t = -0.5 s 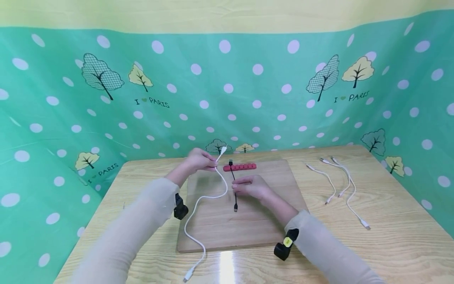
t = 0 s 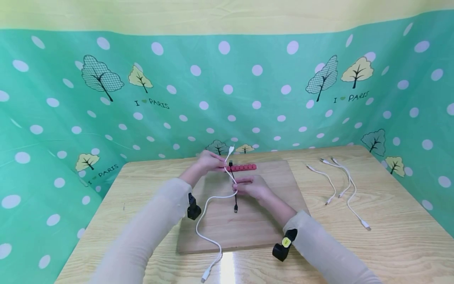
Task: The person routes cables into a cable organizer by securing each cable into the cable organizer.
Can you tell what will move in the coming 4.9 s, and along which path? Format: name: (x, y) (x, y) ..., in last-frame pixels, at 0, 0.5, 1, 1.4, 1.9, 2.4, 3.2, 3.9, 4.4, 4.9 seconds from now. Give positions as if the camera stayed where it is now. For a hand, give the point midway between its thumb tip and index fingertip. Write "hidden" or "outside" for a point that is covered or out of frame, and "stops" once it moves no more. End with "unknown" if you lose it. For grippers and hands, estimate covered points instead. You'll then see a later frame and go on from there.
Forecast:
long white USB cable: (206, 203) (214, 199) (220, 196) (221, 199) (219, 203) stops
left hand: (223, 164) (235, 157) (234, 152) (233, 154) (233, 157) (233, 158) (235, 159) (234, 160) (231, 159) (228, 162)
right hand: (231, 185) (237, 185) (241, 186) (241, 187) (239, 193) (238, 194) (238, 193) (239, 197) (239, 195) (242, 191)

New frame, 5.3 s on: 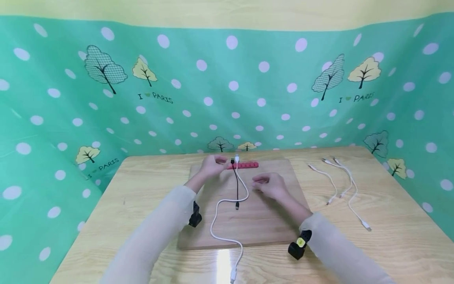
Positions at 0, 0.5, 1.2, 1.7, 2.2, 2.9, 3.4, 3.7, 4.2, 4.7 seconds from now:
short white USB cable: (331, 180) (331, 180) (331, 180) (331, 180) (330, 180) (331, 184) (326, 185) (322, 184) (316, 189) (306, 186)
left hand: (226, 162) (225, 166) (225, 170) (230, 172) (238, 173) (250, 174) (254, 174) (260, 172) (261, 170) (271, 173)
right hand: (251, 184) (268, 177) (293, 169) (309, 166) (316, 168) (314, 171) (315, 168) (314, 165) (310, 162) (298, 157)

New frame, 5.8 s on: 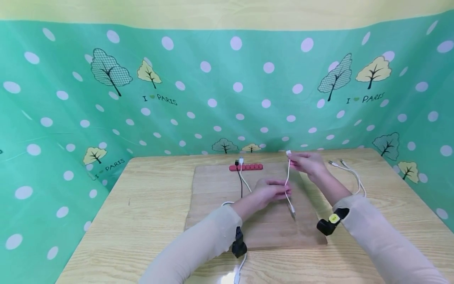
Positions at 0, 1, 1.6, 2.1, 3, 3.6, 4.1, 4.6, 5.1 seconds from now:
short white USB cable: (286, 185) (271, 181) (257, 182) (252, 183) (253, 181) (249, 174) (248, 172) (248, 173) (252, 177)
left hand: (288, 187) (265, 188) (257, 188) (253, 187) (249, 187) (248, 192) (249, 195) stops
right hand: (289, 156) (270, 158) (259, 157) (253, 158) (248, 156) (246, 157) stops

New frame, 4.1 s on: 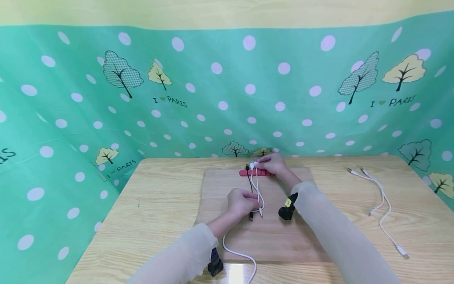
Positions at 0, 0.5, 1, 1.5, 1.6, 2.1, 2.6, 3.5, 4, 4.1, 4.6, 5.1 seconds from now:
left hand: (259, 203) (259, 203) (260, 206) (259, 200) (260, 198) (264, 193) (272, 191) (284, 193) (291, 195) (292, 196) (296, 196) (303, 198)
right hand: (255, 164) (254, 167) (256, 164) (271, 161) (274, 161) (293, 164) (317, 166) (364, 162) (376, 172) (376, 174) (378, 176) unknown

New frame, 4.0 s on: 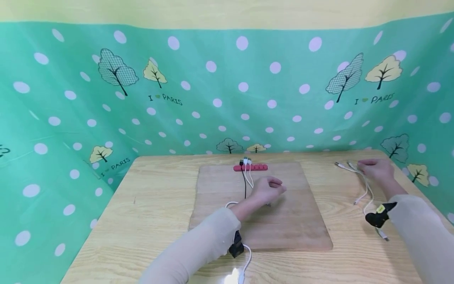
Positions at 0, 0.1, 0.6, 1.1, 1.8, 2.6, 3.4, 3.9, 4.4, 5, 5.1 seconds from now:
short white USB cable: (367, 182) (367, 182) (366, 182) (366, 181) (366, 181) (356, 178) (342, 175) (328, 172) (312, 175) (296, 178) (293, 178)
left hand: (283, 188) (283, 188) (287, 188) (294, 190) (298, 189) (295, 187) (286, 188) (283, 187) (277, 188) (271, 188) (270, 188)

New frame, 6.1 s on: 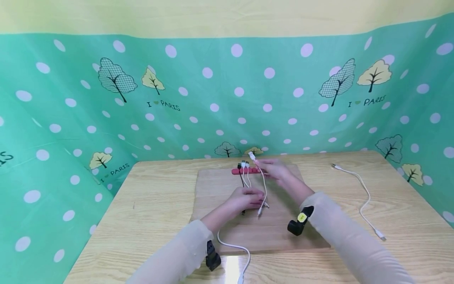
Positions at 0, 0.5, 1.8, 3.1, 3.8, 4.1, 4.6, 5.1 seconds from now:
short white USB cable: (265, 183) (264, 184) (261, 184) (263, 178) (254, 183) stops
left hand: (262, 197) (261, 202) (259, 199) (265, 195) (254, 202) stops
right hand: (253, 163) (254, 163) (258, 157) (260, 155) (252, 160) stops

